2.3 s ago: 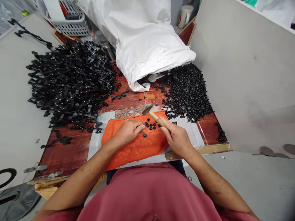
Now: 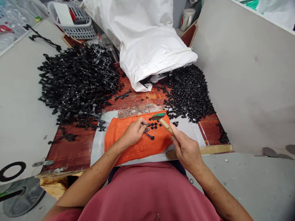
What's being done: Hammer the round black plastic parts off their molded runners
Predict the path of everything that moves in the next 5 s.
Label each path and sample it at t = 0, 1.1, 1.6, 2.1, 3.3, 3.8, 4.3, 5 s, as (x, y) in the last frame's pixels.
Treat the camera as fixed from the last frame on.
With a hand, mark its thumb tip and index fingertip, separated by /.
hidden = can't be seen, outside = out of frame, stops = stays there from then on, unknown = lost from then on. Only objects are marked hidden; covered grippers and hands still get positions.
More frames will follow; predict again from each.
small hammer with green head and wooden handle: (166, 125) (180, 130) (184, 131) (186, 130) (155, 133) (164, 132) (173, 131) (180, 131)
black branched plastic runner: hidden hidden hidden hidden hidden hidden (159, 141) (137, 129)
right hand: (172, 139)/(167, 125) (184, 140)/(182, 130) (186, 140)/(182, 131) (188, 140)/(183, 132) (155, 148)/(157, 145) unknown

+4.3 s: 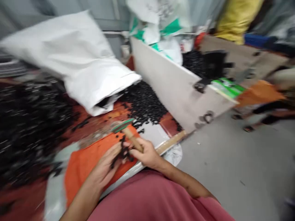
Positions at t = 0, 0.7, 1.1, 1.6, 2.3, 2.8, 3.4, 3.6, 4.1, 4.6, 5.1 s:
small hammer with green head and wooden handle: (132, 138) (143, 136) (140, 139) (140, 139) (127, 139) (125, 139) (118, 138) (120, 140) (126, 135) (133, 138) (141, 148)
black branched plastic runner: (121, 153) (99, 153) (112, 143) (115, 143) (111, 150) (107, 156) (107, 147) (106, 152) (110, 150) (108, 146) (112, 145)
left hand: (121, 148)/(126, 148) (101, 149)/(101, 156) (110, 146)/(110, 153) (114, 144)/(114, 148) (114, 144)/(114, 148) (109, 143)/(111, 149) (103, 148)/(101, 141) (96, 153)/(96, 148) (89, 155)/(87, 150) (107, 149)/(110, 150) (111, 148)/(111, 149)
right hand: (127, 153)/(127, 149) (140, 146)/(140, 144) (140, 148)/(139, 146) (140, 148)/(138, 147) (136, 145)/(129, 136) (134, 143)/(127, 134) (117, 152)/(119, 152) (119, 153)/(120, 152) (121, 152)/(123, 153) (137, 148)/(133, 141) (147, 153)/(142, 146)

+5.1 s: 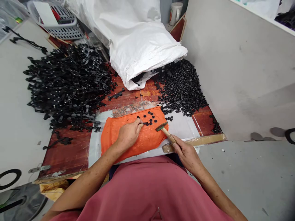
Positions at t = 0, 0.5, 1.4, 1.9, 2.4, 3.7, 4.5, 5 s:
small hammer with green head and wooden handle: (169, 136) (165, 126) (158, 128) (157, 126) (166, 125) (168, 126) (154, 118) (175, 118)
black branched plastic runner: (142, 123) (142, 123) (142, 123) (133, 124) (136, 117) (140, 122) (140, 121) (91, 83)
left hand: (141, 125)/(140, 125) (142, 126)/(141, 126) (139, 125)/(141, 121) (132, 131)/(134, 137) (135, 114)/(140, 111) (141, 114)/(141, 114) (141, 114)/(141, 114) (93, 87)/(95, 83)
right hand: (174, 144)/(169, 134) (174, 138)/(169, 124) (166, 137)/(161, 125) (167, 134)/(161, 123) (172, 135)/(168, 124) (172, 134)/(169, 125) (162, 125)/(157, 113) (180, 128)/(177, 117)

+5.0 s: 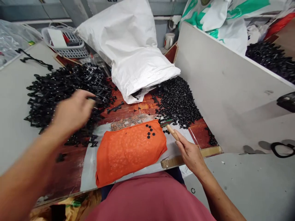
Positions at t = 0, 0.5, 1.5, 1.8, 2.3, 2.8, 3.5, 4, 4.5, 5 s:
small hammer with green head and wooden handle: (172, 131) (175, 137) (175, 136) (177, 136) (156, 133) (158, 137) (169, 147) (169, 145) (162, 137) (159, 141)
black branched plastic runner: hidden hidden (139, 122) (139, 133) (149, 149) (150, 159) (143, 142) (144, 143) (144, 143) (140, 141)
left hand: (96, 104)/(97, 99) (148, 105)/(150, 106) (145, 119)/(142, 123) (141, 133)/(136, 139) (151, 149)/(151, 153) (152, 153)/(151, 159) (143, 137)/(140, 145) (143, 138)/(141, 144) (144, 138)/(142, 144) (131, 134)/(131, 133)
right hand: (178, 142)/(174, 130) (179, 145)/(175, 135) (178, 145)/(174, 136) (179, 145)/(176, 136) (156, 145)/(155, 146) (155, 150)/(154, 150) (176, 156)/(170, 147) (176, 154)/(171, 144) (168, 148)/(163, 136) (166, 150)/(162, 139)

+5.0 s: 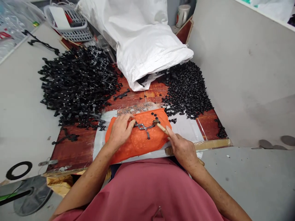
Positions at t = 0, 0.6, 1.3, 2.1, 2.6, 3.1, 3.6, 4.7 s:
small hammer with green head and wooden handle: (164, 130) (164, 130) (173, 132) (164, 125) (164, 124) (178, 120) (178, 125) (175, 125)
black branched plastic runner: (145, 128) (150, 129) (148, 119) (149, 120) (145, 125) (143, 112) (147, 115) (148, 118)
left hand: (136, 121)/(136, 120) (146, 136)/(151, 136) (149, 121)/(146, 125) (150, 123)/(147, 125) (142, 118)/(149, 118) (139, 116)/(142, 112) (148, 111)/(152, 109) (148, 108)/(147, 108)
right hand: (171, 139)/(167, 128) (170, 138)/(166, 127) (179, 140)/(176, 130) (172, 133)/(169, 122) (171, 133)/(167, 121) (182, 130)/(179, 118) (181, 135)/(179, 124) (180, 133)/(177, 123)

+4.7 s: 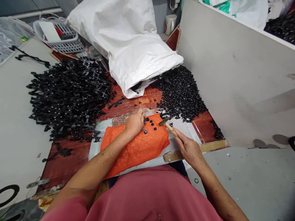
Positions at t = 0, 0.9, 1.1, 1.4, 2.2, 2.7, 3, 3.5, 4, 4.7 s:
small hammer with green head and wooden handle: (171, 130) (157, 117) (156, 120) (177, 123) (178, 131) (178, 131) (179, 132) (178, 131) (178, 132) (175, 130)
black branched plastic runner: (144, 125) (145, 124) (145, 124) (102, 106) hidden hidden hidden hidden hidden hidden
black branched plastic runner: hidden hidden hidden hidden hidden (153, 92) (140, 106) (142, 125) (146, 124) (144, 123)
left hand: (143, 114)/(142, 115) (143, 115)/(141, 115) (143, 115)/(142, 115) (100, 98)/(97, 99) (161, 90)/(164, 88) (154, 86)/(155, 86) (141, 94)/(143, 97) (141, 120)/(140, 127) (147, 118)/(145, 126) (146, 118)/(145, 125)
right hand: (177, 137)/(173, 128) (164, 127)/(161, 116) (163, 127)/(159, 117) (182, 133)/(178, 122) (183, 139)/(177, 131) (181, 140)/(177, 131) (181, 140)/(178, 131) (181, 140)/(178, 131) stops

